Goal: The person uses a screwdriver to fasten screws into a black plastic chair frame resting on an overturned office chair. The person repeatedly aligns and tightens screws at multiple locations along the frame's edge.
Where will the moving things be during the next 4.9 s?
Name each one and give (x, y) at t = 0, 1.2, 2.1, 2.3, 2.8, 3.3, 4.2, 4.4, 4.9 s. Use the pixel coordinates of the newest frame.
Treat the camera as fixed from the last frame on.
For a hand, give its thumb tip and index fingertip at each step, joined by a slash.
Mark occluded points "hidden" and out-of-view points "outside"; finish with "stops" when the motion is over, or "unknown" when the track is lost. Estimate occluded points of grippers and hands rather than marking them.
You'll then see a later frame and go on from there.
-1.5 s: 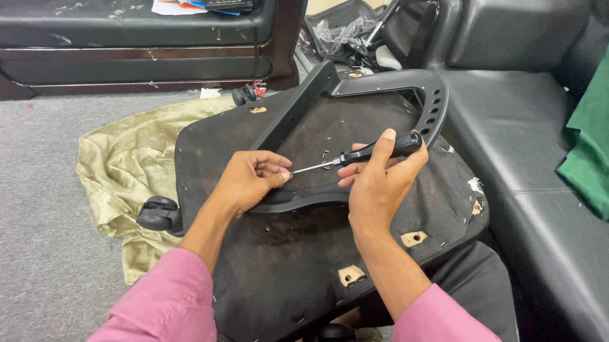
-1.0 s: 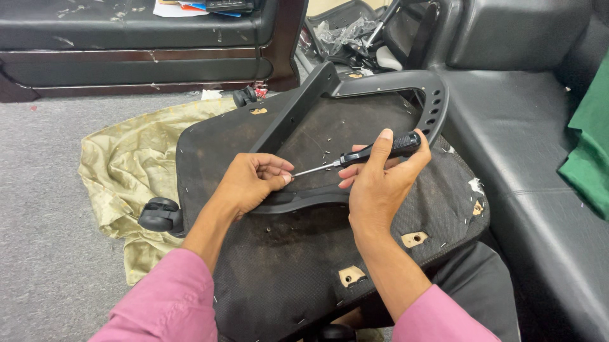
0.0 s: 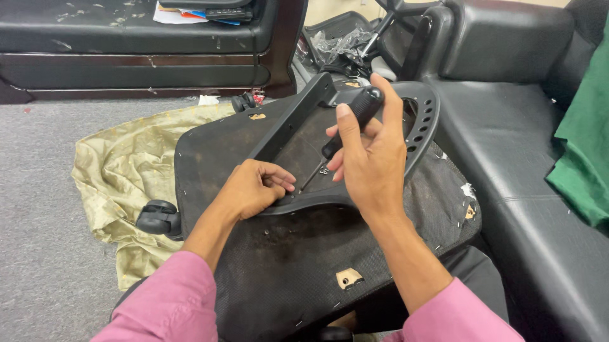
black-handled screwdriver: (343, 136) (305, 138) (302, 146) (292, 142) (286, 148) (271, 148) (289, 158) (278, 158) (276, 166)
black plastic armrest frame: (293, 121) (288, 124) (283, 135) (277, 140) (270, 147) (263, 152) (266, 154) (263, 155) (257, 160)
left hand: (279, 192)/(290, 181) (290, 200)/(293, 192) (288, 201)/(291, 192) (288, 201)/(292, 193) (288, 200)/(292, 194) (288, 199)/(291, 196) (290, 206)/(289, 202) stops
right hand: (344, 111)/(374, 79) (288, 129)/(309, 94) (287, 108)/(297, 93) (293, 103)/(283, 92) (274, 115)/(268, 99) (260, 115)/(253, 107) (271, 138)/(272, 115) (274, 147)/(265, 117) (261, 145)/(265, 135)

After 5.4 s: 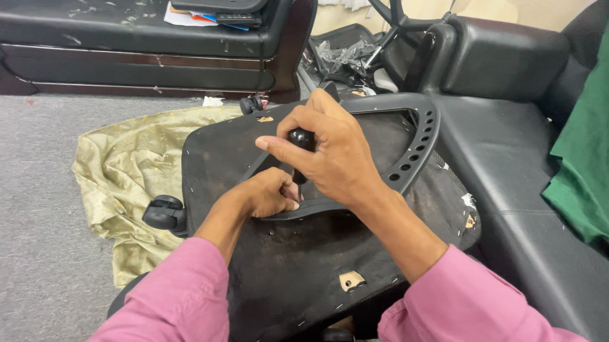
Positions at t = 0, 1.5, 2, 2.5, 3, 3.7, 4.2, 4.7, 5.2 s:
black-handled screwdriver: (301, 163) (274, 247) (276, 245) (337, 127) (352, 132) (362, 161) (358, 146) (332, 147) (309, 152)
black plastic armrest frame: (264, 161) (300, 125) (301, 124) (298, 131) (301, 125) (293, 129) (296, 124) (301, 123) (286, 137)
left hand: (296, 207)/(295, 202) (295, 199)/(293, 198) (296, 200)/(300, 195) (299, 203)/(301, 199) (296, 209)/(298, 201) (294, 204)/(305, 207) (292, 205)/(303, 188) stops
right hand: (263, 143)/(281, 133) (261, 229)/(261, 195) (284, 295)/(265, 254) (321, 141)/(341, 122) (340, 124)/(388, 66) (362, 155)/(415, 129) (352, 136)/(392, 85) (323, 142)/(351, 87) (304, 132)/(307, 107)

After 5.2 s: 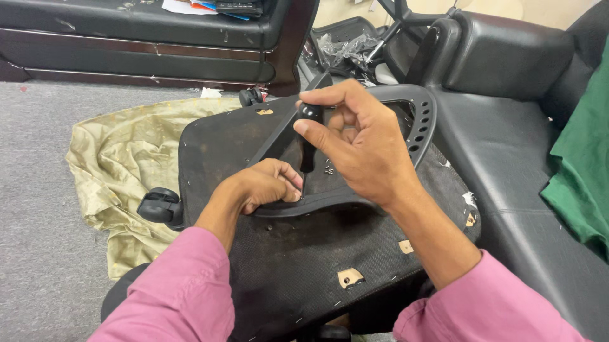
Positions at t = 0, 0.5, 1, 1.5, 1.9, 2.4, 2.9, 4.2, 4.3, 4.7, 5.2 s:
black-handled screwdriver: (307, 149) (302, 162) (297, 161) (300, 160) (301, 162) (303, 166) (314, 162) (317, 161) (311, 156) (299, 162) (305, 157)
black plastic armrest frame: (284, 133) (272, 149) (270, 153) (272, 154) (266, 158) (268, 152) (281, 145) (284, 142) (284, 139) (270, 155) (276, 149)
right hand: (303, 129)/(307, 101) (275, 137)/(291, 126) (268, 142)/(273, 119) (274, 136)/(283, 115) (271, 158)/(269, 140) (272, 155)/(272, 130) (288, 144)/(282, 115) (294, 145)/(291, 119) (299, 122)/(279, 95) (270, 145)/(273, 122) (279, 146)/(285, 113)

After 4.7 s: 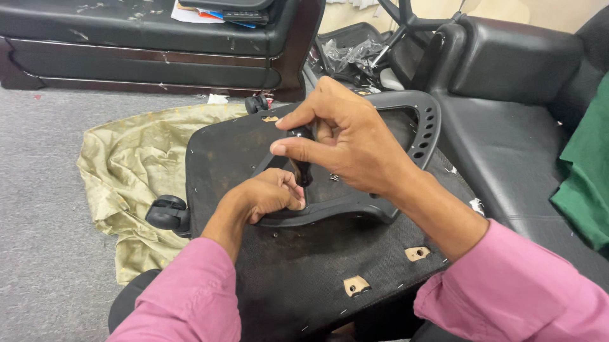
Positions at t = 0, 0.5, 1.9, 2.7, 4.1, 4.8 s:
black-handled screwdriver: (302, 165) (308, 160) (292, 159) (313, 163) (382, 160) (407, 146)
black plastic armrest frame: (273, 159) (279, 153) (274, 154) (284, 142) (306, 136) (311, 126)
left hand: (301, 207)/(299, 197) (301, 206)/(302, 196) (297, 204)/(296, 195) (301, 205)/(302, 194) (338, 207)/(339, 199) (305, 167)/(307, 143)
right hand: (273, 148)/(276, 126) (281, 149)/(288, 117) (295, 142)/(271, 122) (293, 149)/(288, 125) (371, 120)/(396, 122) (390, 130)/(402, 125)

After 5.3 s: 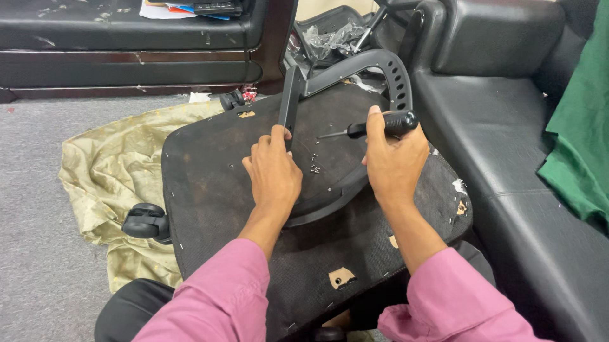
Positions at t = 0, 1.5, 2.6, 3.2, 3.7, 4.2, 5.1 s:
black-handled screwdriver: (367, 128) (364, 135) (343, 151) (317, 158) (311, 153) (316, 154) (322, 151)
black plastic armrest frame: (287, 118) (287, 122) (286, 135) (289, 133) (281, 133) (285, 133) (287, 131)
small metal screw: hidden (303, 152) (291, 193) (292, 208) (287, 204) hidden hidden
left hand: (288, 155)/(287, 138) (308, 163)/(298, 148) (266, 165)/(273, 169) (285, 188)/(288, 176) (281, 204)/(277, 198) (288, 207)/(283, 200) (289, 210)/(283, 205)
right hand: (372, 107)/(373, 122) (376, 112)/(380, 124) (351, 117)/(355, 135) (296, 143)/(320, 125) (313, 130)/(321, 100) (319, 126)/(328, 90) (339, 119)/(336, 96)

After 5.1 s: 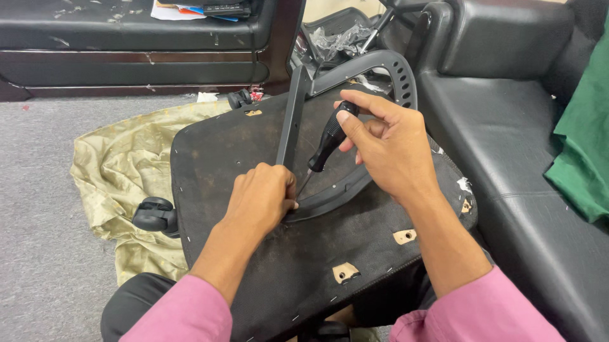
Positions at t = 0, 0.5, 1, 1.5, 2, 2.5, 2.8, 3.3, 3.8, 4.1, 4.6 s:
black-handled screwdriver: (324, 149) (314, 150) (318, 156) (314, 155) (316, 155) (332, 155) (369, 146) (365, 121) (377, 116) (382, 122) (398, 133)
black plastic armrest frame: (291, 129) (291, 131) (291, 127) (291, 129) (290, 127) (291, 128) (291, 128) (275, 130) (267, 130) stops
small metal screw: hidden hidden hidden hidden hidden hidden (318, 161) (318, 145) (319, 163) (323, 153) (322, 149)
left hand: (292, 207)/(286, 203) (289, 208)/(283, 201) (288, 205)/(281, 198) (291, 208)/(280, 202) (290, 207)/(279, 202) (292, 206)/(282, 203) (295, 206)/(285, 202) (300, 204)/(294, 202) (307, 206)/(299, 202) (309, 204)/(298, 207) (314, 197)/(306, 197)
right hand: (341, 117)/(340, 95) (320, 107)/(317, 98) (320, 116)/(315, 102) (325, 116)/(320, 106) (328, 127)/(325, 105) (347, 113)/(347, 119) (400, 120)/(396, 126) (395, 90)/(395, 99) (418, 72)/(410, 78) (419, 80)/(414, 90) (458, 97)/(433, 120)

